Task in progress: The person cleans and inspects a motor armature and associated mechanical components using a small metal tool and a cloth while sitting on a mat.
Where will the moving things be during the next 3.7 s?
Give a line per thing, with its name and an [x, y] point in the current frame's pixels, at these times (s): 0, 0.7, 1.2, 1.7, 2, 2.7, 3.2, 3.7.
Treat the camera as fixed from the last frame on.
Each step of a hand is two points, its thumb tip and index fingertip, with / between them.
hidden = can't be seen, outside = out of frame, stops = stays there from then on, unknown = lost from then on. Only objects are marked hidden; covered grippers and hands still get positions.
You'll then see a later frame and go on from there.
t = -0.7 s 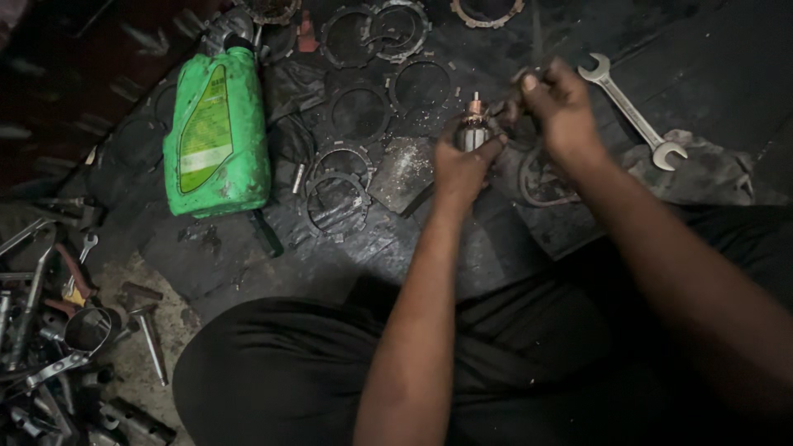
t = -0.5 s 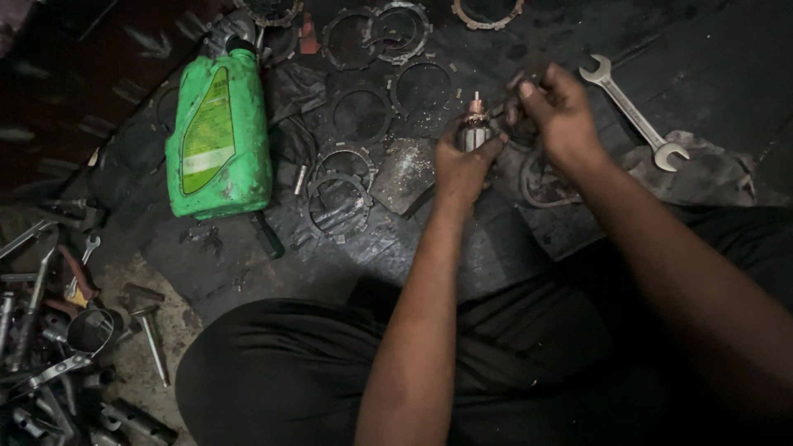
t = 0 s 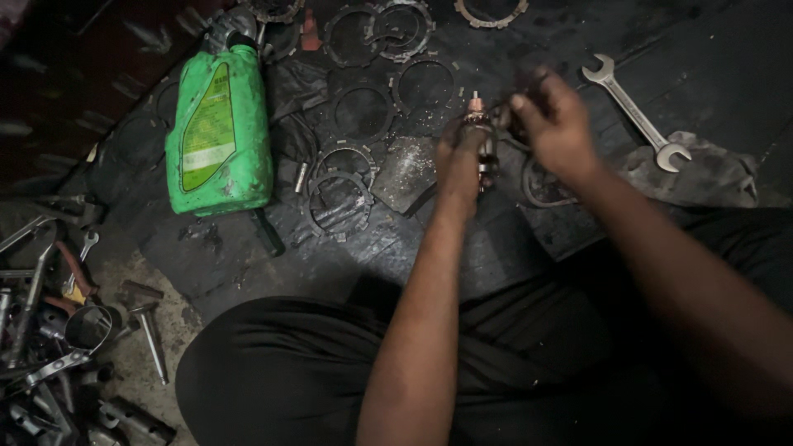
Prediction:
motor armature with copper tip: [478, 136] [461, 138] [444, 132] [436, 133] [427, 132] [437, 132] [452, 129] [454, 129]
thin dark metal blade tool: [511, 99] [465, 175] [468, 166] [446, 188] [437, 184] [486, 127] [472, 126] [472, 124]
left hand: [482, 129]/[481, 118] [435, 137]/[462, 131] [419, 130]/[446, 115] [412, 138]/[440, 123] [403, 136]/[430, 126] [411, 126]/[433, 123] [431, 125]/[446, 117] [430, 122]/[446, 118]
right hand: [515, 101]/[513, 88] [488, 164]/[485, 146] [498, 170]/[455, 164] [464, 201]/[436, 169] [453, 220]/[435, 165] [495, 121]/[489, 130] [482, 137]/[492, 139] [483, 136]/[494, 134]

